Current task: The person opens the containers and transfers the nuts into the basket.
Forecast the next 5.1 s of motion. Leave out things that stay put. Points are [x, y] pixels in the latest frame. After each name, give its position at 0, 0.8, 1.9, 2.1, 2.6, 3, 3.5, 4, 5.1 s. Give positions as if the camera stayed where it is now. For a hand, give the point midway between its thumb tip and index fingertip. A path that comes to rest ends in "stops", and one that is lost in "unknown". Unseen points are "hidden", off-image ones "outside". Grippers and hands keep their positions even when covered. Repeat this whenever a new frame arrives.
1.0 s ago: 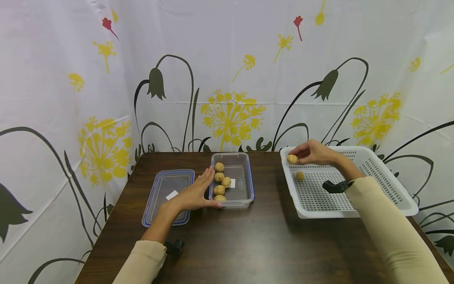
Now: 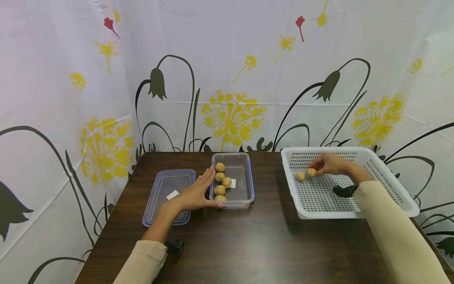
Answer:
right hand: [301, 173] [301, 176] [284, 166] [278, 166] [257, 170] [242, 177] [231, 185] [221, 193] [218, 198]

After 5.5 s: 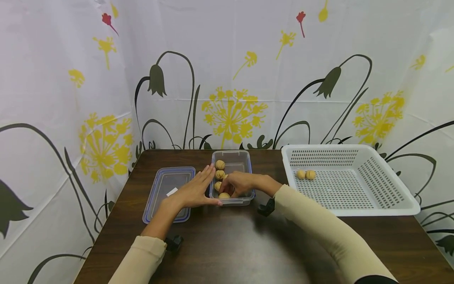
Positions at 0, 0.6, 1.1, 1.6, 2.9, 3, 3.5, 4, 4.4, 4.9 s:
walnut: [224, 196] [225, 195] [229, 187] [241, 178] [291, 162] [295, 161] [312, 164] [321, 170] [322, 173] [323, 177]
right hand: [216, 196] [217, 194] [222, 187] [233, 177] [282, 162] [286, 162] [303, 165] [311, 171] [312, 175] [311, 170]

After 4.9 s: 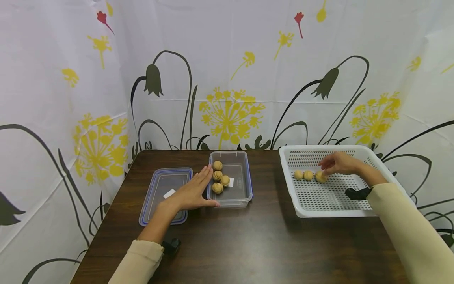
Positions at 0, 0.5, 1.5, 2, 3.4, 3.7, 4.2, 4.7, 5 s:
right hand: [309, 170] [304, 160] [259, 160] [238, 167] [219, 180] stops

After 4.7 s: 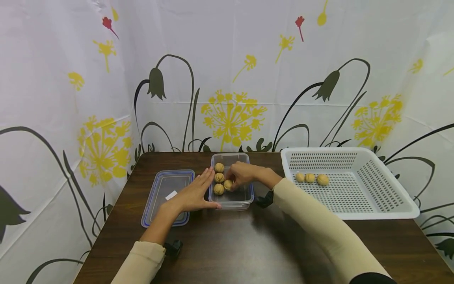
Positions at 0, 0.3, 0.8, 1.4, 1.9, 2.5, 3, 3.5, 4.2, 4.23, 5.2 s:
walnut: [228, 185] [230, 183] [236, 180] [245, 180] [263, 177] [293, 168] [319, 167] [334, 171] [333, 179] stops
right hand: [220, 186] [221, 185] [227, 182] [236, 179] [254, 176] [283, 168] [307, 167] [322, 173] [322, 179] [322, 179] [299, 161]

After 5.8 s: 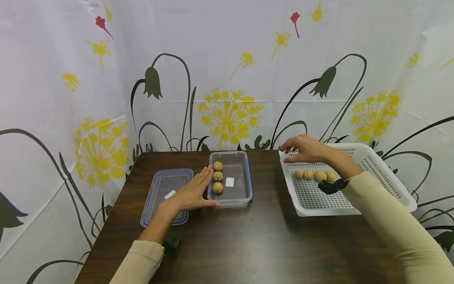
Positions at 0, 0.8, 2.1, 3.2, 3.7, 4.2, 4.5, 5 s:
walnut: [218, 188] [218, 188] [217, 188] [221, 188] [230, 181] [242, 174] [253, 172] [275, 167]
right hand: [272, 157] [237, 167] [210, 187] [214, 188] [222, 180] [235, 173] [246, 171] [267, 166]

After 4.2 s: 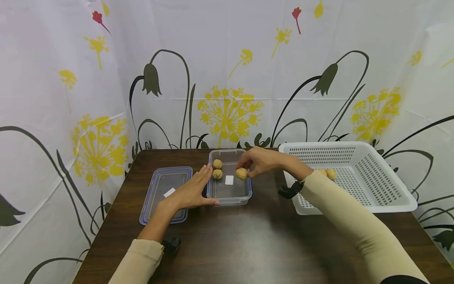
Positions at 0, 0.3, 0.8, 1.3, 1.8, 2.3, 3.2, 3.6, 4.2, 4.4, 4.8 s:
walnut: [242, 173] [253, 171] [275, 166] [297, 161] [311, 160] [312, 165] stops
right hand: [234, 172] [245, 170] [267, 165] [288, 160] [302, 161] [303, 165] [300, 160] [292, 157] [269, 156] [263, 157] [245, 161]

